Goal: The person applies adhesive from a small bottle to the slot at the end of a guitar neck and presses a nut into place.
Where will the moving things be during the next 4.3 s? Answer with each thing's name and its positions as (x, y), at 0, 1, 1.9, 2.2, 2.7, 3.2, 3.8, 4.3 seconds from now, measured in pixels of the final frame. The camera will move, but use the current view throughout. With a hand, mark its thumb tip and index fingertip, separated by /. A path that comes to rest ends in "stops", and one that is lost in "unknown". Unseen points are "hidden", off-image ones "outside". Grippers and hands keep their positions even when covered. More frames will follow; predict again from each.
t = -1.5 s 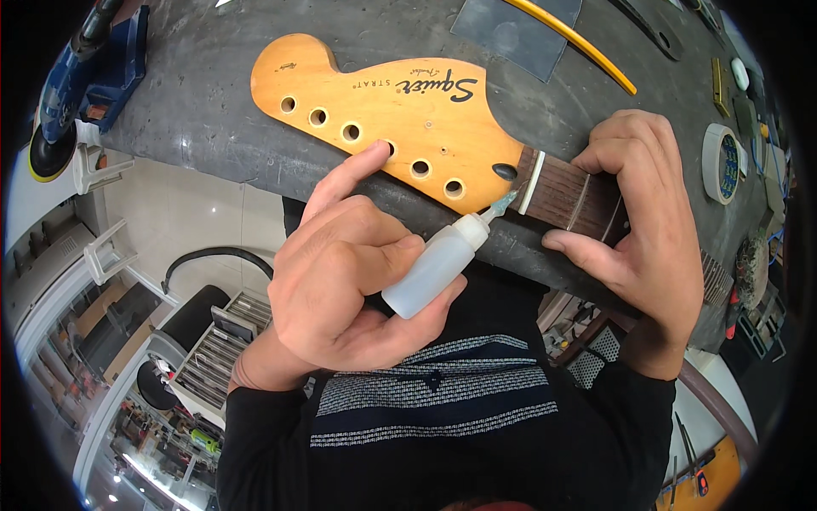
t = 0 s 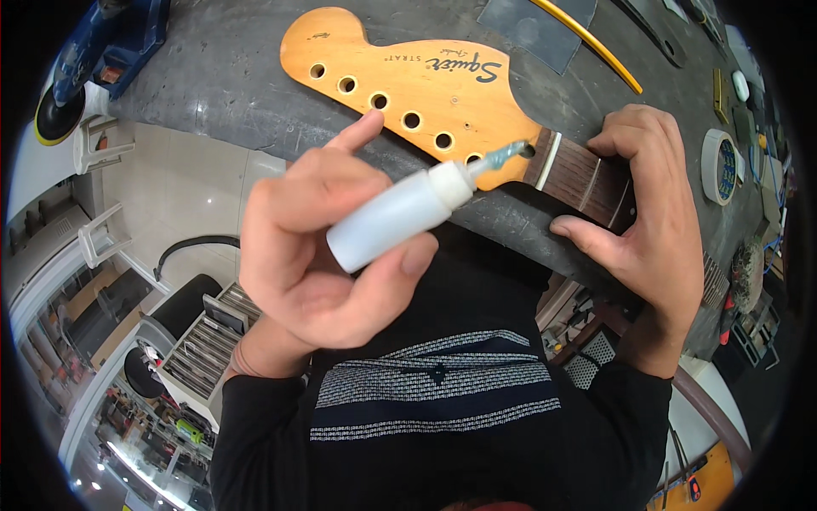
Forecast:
wooden Squier guitar neck: (543, 158) (594, 103) (559, 145) (546, 158) (534, 179) (541, 165) (527, 162) (531, 158)
small white glue bottle: (400, 215) (199, 13) (217, 64) (214, 81) (189, 125) (202, 107) (239, 109) (382, 151)
left hand: (432, 258)/(368, 201) (168, 48)/outside (187, 98)/(223, 42) (182, 116)/(219, 53) (149, 171)/(205, 96) (153, 159)/(248, 85) (210, 143)/(217, 90) (392, 190)/(344, 123)
right hand: (562, 223)/(603, 149) (627, 158)/(636, 104) (584, 213)/(612, 142) (574, 224)/(603, 155) (567, 227)/(595, 183) (569, 237)/(596, 172) (572, 220)/(600, 153) (571, 217)/(598, 146)

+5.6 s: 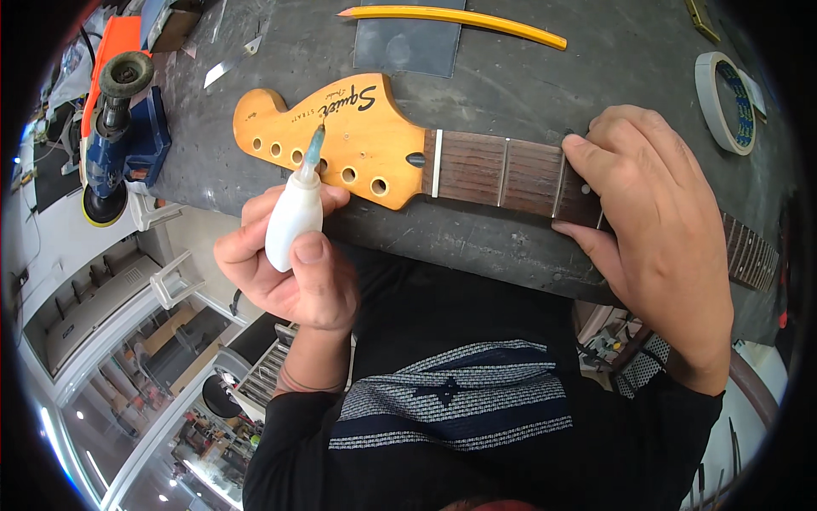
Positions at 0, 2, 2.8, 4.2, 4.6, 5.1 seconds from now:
wooden Squier guitar neck: (430, 162) (429, 146) (431, 101) (477, 154) (481, 166) (484, 168)
small white glue bottle: (296, 217) (220, 194) (162, 160) (346, 228) (368, 233) (379, 229)
left hand: (293, 243)/(267, 217) (201, 239)/(210, 180) (150, 205)/(182, 136) (384, 252)/(308, 207) (406, 256)/(335, 203) (405, 252)/(346, 209)
right hand: (588, 224)/(574, 150) (593, 231)/(577, 131) (608, 175)/(595, 88) (543, 233)/(540, 111) (528, 224)/(525, 116) (527, 228)/(533, 118)

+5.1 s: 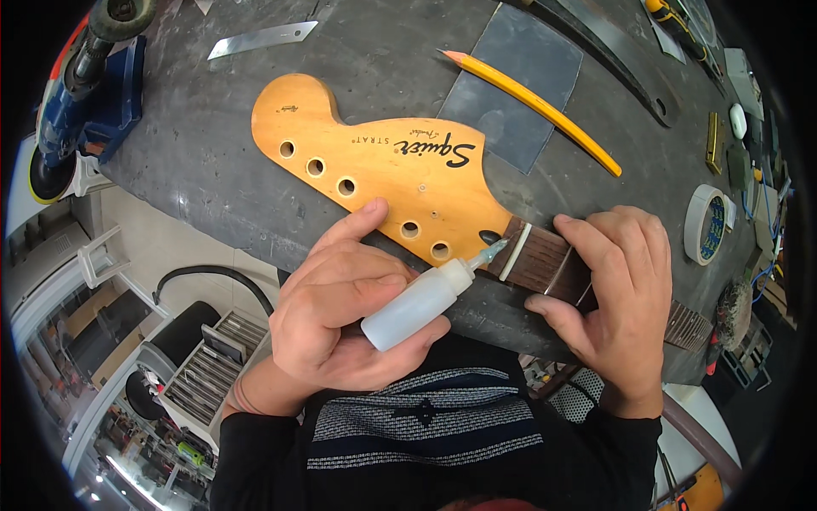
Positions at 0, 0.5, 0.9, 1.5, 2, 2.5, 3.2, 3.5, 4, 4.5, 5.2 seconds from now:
wooden Squier guitar neck: (508, 249) (510, 247) (510, 247) (510, 247) (510, 247) (511, 246) (513, 236) (517, 232) (518, 224) (518, 223) (526, 276)
small white glue bottle: (419, 303) (422, 299) (423, 299) (422, 299) (420, 300) (425, 297) (420, 311) (418, 317) (413, 326) (362, 341) (143, 226)
left hand: (431, 322)/(399, 284) (434, 320)/(403, 281) (431, 317)/(406, 282) (432, 319)/(405, 284) (433, 320)/(401, 281) (433, 318)/(410, 278) (425, 327)/(408, 297) (418, 329)/(400, 306) (413, 336)/(392, 317) (386, 363)/(338, 319) (145, 260)/(158, 197)
right hand: (531, 306)/(568, 222) (532, 302)/(568, 222) (532, 303)/(568, 224) (532, 303)/(570, 223) (533, 302)/(569, 224) (532, 302)/(569, 222) (535, 295)/(572, 221) (536, 291)/(576, 216) (538, 287)/(579, 213) (537, 284)/(575, 216) (569, 278)/(597, 226)

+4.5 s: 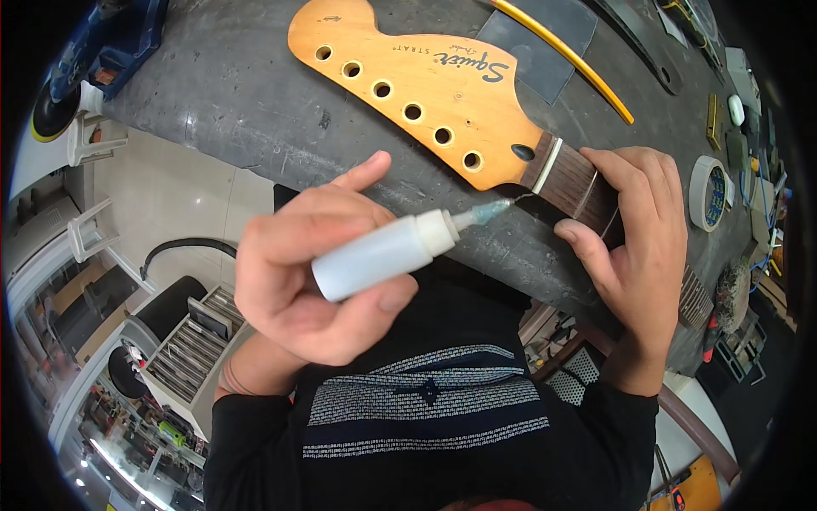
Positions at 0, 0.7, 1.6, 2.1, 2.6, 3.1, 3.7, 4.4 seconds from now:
wooden Squier guitar neck: (540, 162) (571, 171) (579, 148) (526, 201) (531, 215) (532, 212) (533, 207) (508, 210)
small white glue bottle: (386, 254) (151, 114) (165, 92) (153, 64) (117, 98) (115, 118) (101, 184) (363, 264)
left hand: (409, 288)/(362, 222) (144, 149)/(174, 89) (147, 121)/(185, 61) (142, 79)/(165, 56) (92, 151)/(182, 40) (89, 172)/(175, 53) (77, 259)/(115, 116) (376, 335)/(320, 212)
right hand: (559, 226)/(595, 158) (592, 216)/(621, 157) (611, 199)/(623, 145) (557, 254)/(590, 193) (565, 250)/(587, 234) (561, 252)/(585, 240) (564, 251)/(584, 232) (554, 251)/(594, 216)

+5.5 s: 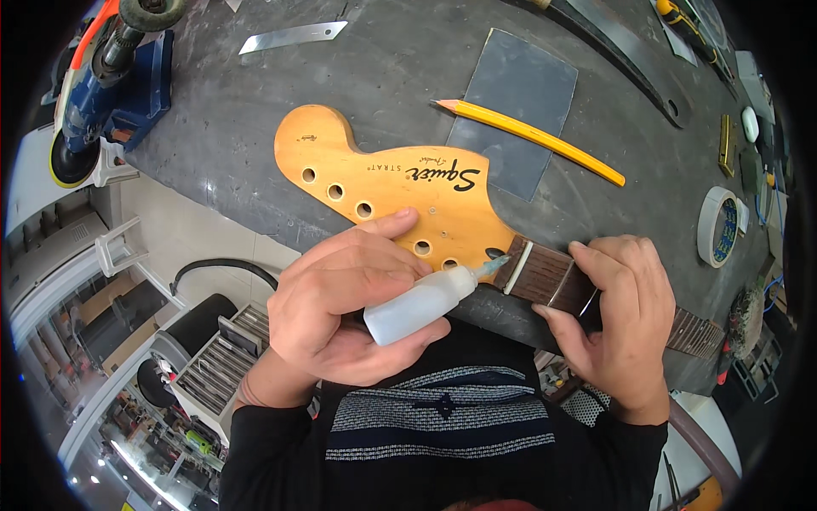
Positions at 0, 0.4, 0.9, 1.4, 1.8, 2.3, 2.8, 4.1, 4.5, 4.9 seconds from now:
wooden Squier guitar neck: (511, 263) (510, 262) (510, 262) (510, 262) (510, 262) (509, 262) hidden (515, 263) (526, 257) (520, 259)
small white glue bottle: (421, 304) (424, 303) (424, 303) (421, 303) (421, 304) (419, 304) (420, 302) (193, 170) (194, 162) (199, 162)
left hand: (440, 322)/(407, 280) (442, 321)/(409, 279) (442, 324)/(410, 279) (441, 325)/(408, 280) (441, 324)/(412, 279) (439, 325)/(404, 281) (439, 324)/(404, 280) (167, 204)/(195, 141) (169, 207)/(203, 138) (174, 197)/(197, 139)

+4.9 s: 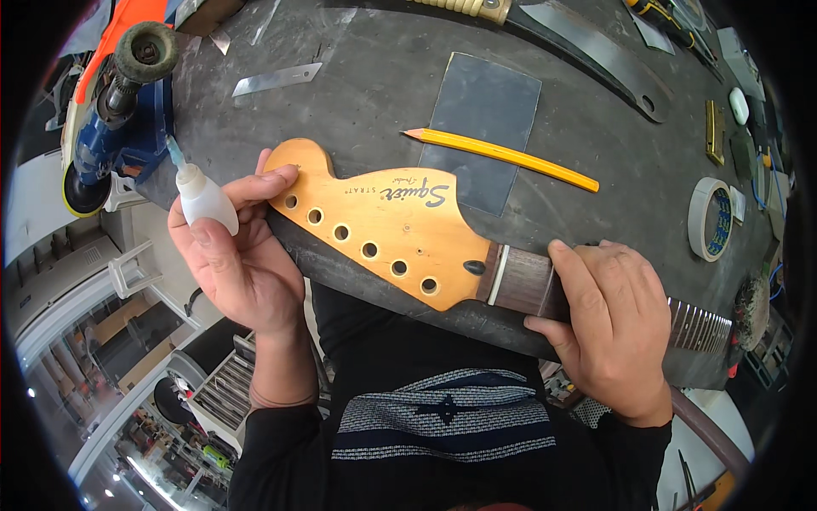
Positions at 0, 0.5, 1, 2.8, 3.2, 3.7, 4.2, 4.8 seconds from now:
wooden Squier guitar neck: (492, 272) (477, 287) stops
small white glue bottle: (204, 199) (189, 218) (185, 198) (366, 331) (375, 328) stops
left hand: (185, 231)/(201, 178) (173, 250)/(189, 198) (175, 226)/(183, 175) (405, 355)/(361, 300) (409, 348)/(373, 299) (409, 342)/(380, 296) stops
right hand: (534, 325)/(557, 242) (524, 323)/(545, 261) (521, 324)/(542, 267) (527, 323)/(549, 271) stops

